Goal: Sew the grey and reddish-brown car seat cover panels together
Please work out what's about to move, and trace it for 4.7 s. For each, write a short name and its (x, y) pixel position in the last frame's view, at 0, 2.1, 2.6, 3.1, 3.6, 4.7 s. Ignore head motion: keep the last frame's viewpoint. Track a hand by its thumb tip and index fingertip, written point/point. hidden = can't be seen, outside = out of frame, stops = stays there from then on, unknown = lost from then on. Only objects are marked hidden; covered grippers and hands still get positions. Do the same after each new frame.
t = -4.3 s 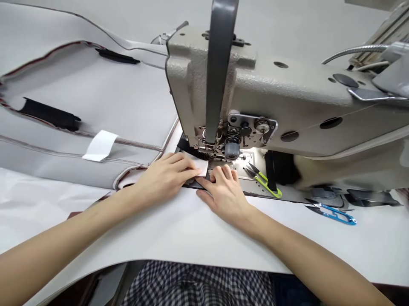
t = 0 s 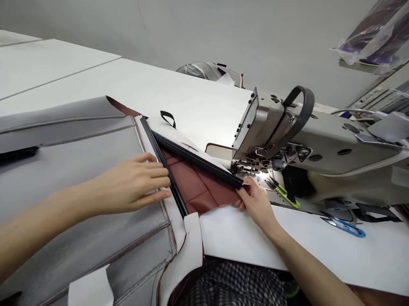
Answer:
grey and reddish-brown car seat cover: (96, 200) (3, 305) (38, 274) (119, 193) (151, 182) (151, 187)
right hand: (239, 191)/(236, 191) (215, 268)/(199, 257) (202, 206)/(209, 219) (193, 196)/(187, 182) (214, 214)/(207, 213) (241, 190)/(234, 195)

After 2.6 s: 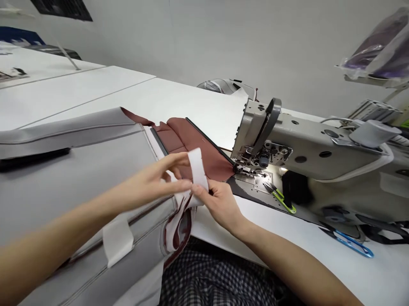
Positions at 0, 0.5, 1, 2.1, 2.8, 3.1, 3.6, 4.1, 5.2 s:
grey and reddish-brown car seat cover: (93, 196) (138, 169) (161, 167) (161, 172) (160, 173) (163, 171) (163, 176) (164, 176) (162, 181)
left hand: (186, 187)/(186, 161) (227, 164)/(221, 165) (231, 174)/(224, 179) (230, 170)/(226, 171) (231, 166)/(227, 169) (232, 172)/(228, 174) (223, 177)/(225, 181) (226, 179)/(224, 185) (226, 176)/(228, 181)
right hand: (193, 184)/(199, 199) (193, 187)/(190, 175) (208, 203)/(203, 203) (236, 186)/(230, 191) (238, 183)/(233, 189) (237, 184)/(233, 189) (224, 194)/(218, 194) (224, 196)/(219, 195) (233, 188)/(225, 187)

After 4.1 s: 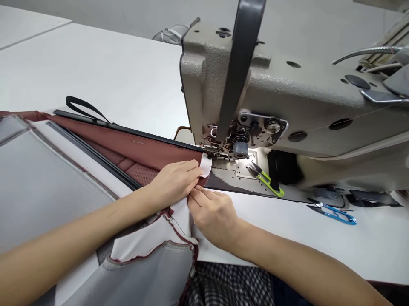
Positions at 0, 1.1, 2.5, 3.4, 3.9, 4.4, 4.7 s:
grey and reddish-brown car seat cover: (77, 200) (78, 207) (85, 197) (92, 198) (92, 200) (78, 198) (92, 190)
left hand: (197, 174)/(197, 181) (198, 169)/(202, 173) (197, 168)/(203, 172) (204, 165)/(208, 170) (227, 248)/(220, 232) (185, 193)/(178, 179) (196, 187)/(207, 178)
right hand: (195, 199)/(189, 197) (208, 183)/(198, 183) (211, 194)/(198, 183) (218, 188)/(203, 177) (216, 185)/(212, 190) (209, 197)/(198, 191) (212, 196)/(199, 192)

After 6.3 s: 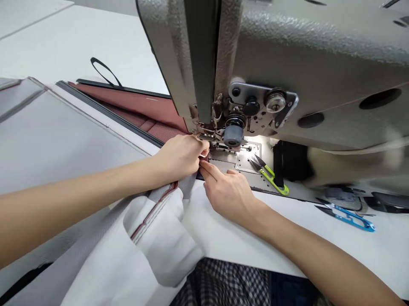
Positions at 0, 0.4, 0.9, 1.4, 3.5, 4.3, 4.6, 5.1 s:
grey and reddish-brown car seat cover: (83, 178) (80, 180) (80, 190) (82, 155) (20, 172) (94, 115) (90, 120) (79, 99)
left hand: (193, 156)/(201, 157) (194, 168)/(202, 167) (196, 154)/(197, 154) (190, 182)/(199, 167) (58, 105)/(84, 96) (199, 170)/(198, 159) (201, 166)/(198, 158) (200, 168)/(206, 156)
right hand: (212, 181)/(201, 168) (211, 182)/(202, 170) (210, 177)/(206, 173) (209, 177)/(203, 184) (213, 178)/(205, 177) (209, 177)/(205, 174) (210, 174)/(209, 176) (211, 169)/(207, 166)

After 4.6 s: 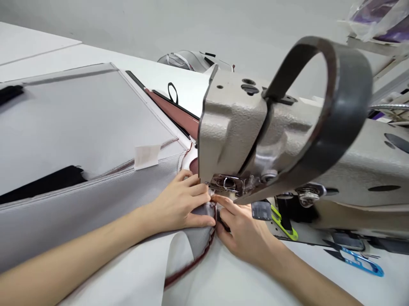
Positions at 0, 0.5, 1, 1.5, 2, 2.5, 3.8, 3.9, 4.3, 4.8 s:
grey and reddish-brown car seat cover: (96, 174) (91, 156) (107, 159) (104, 156) (101, 159) (105, 159) (92, 179) (92, 184) (93, 178) (104, 171)
left hand: (217, 220)/(207, 204) (212, 219)/(215, 200) (208, 206)/(212, 196) (205, 209)/(208, 195) (206, 202)/(208, 204) (210, 203)/(207, 205) (216, 197)/(211, 194) (216, 198)/(213, 195) (213, 200)/(212, 194) (207, 210)/(210, 202)
right hand: (219, 221)/(217, 223) (220, 216)/(215, 211) (229, 204)/(219, 195) (220, 197)/(213, 199) (224, 200)/(220, 202) (223, 203)/(211, 197) (164, 297)/(184, 230) (145, 293)/(179, 225) (134, 258)/(170, 207) (217, 257)/(207, 245)

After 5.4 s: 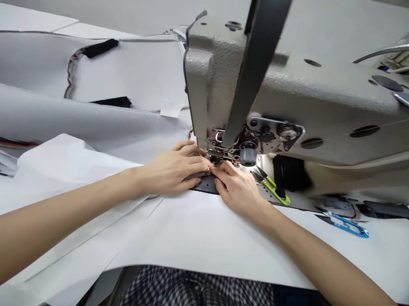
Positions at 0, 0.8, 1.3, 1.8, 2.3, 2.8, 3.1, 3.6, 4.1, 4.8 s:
grey and reddish-brown car seat cover: (102, 123) (104, 124) (106, 120) (100, 121) (95, 122) outside outside outside hidden outside
left hand: (200, 176)/(210, 173) (204, 168)/(206, 169) (206, 163)/(205, 166) (206, 167)/(203, 168) (205, 167)/(206, 142) (89, 209)/(104, 171) (85, 212)/(81, 205) outside unknown
right hand: (220, 177)/(211, 171) (219, 176)/(212, 168) (219, 177)/(210, 169) (218, 176)/(210, 170) (220, 180)/(211, 177) (216, 187)/(208, 182) (131, 232)/(101, 193) outside unknown

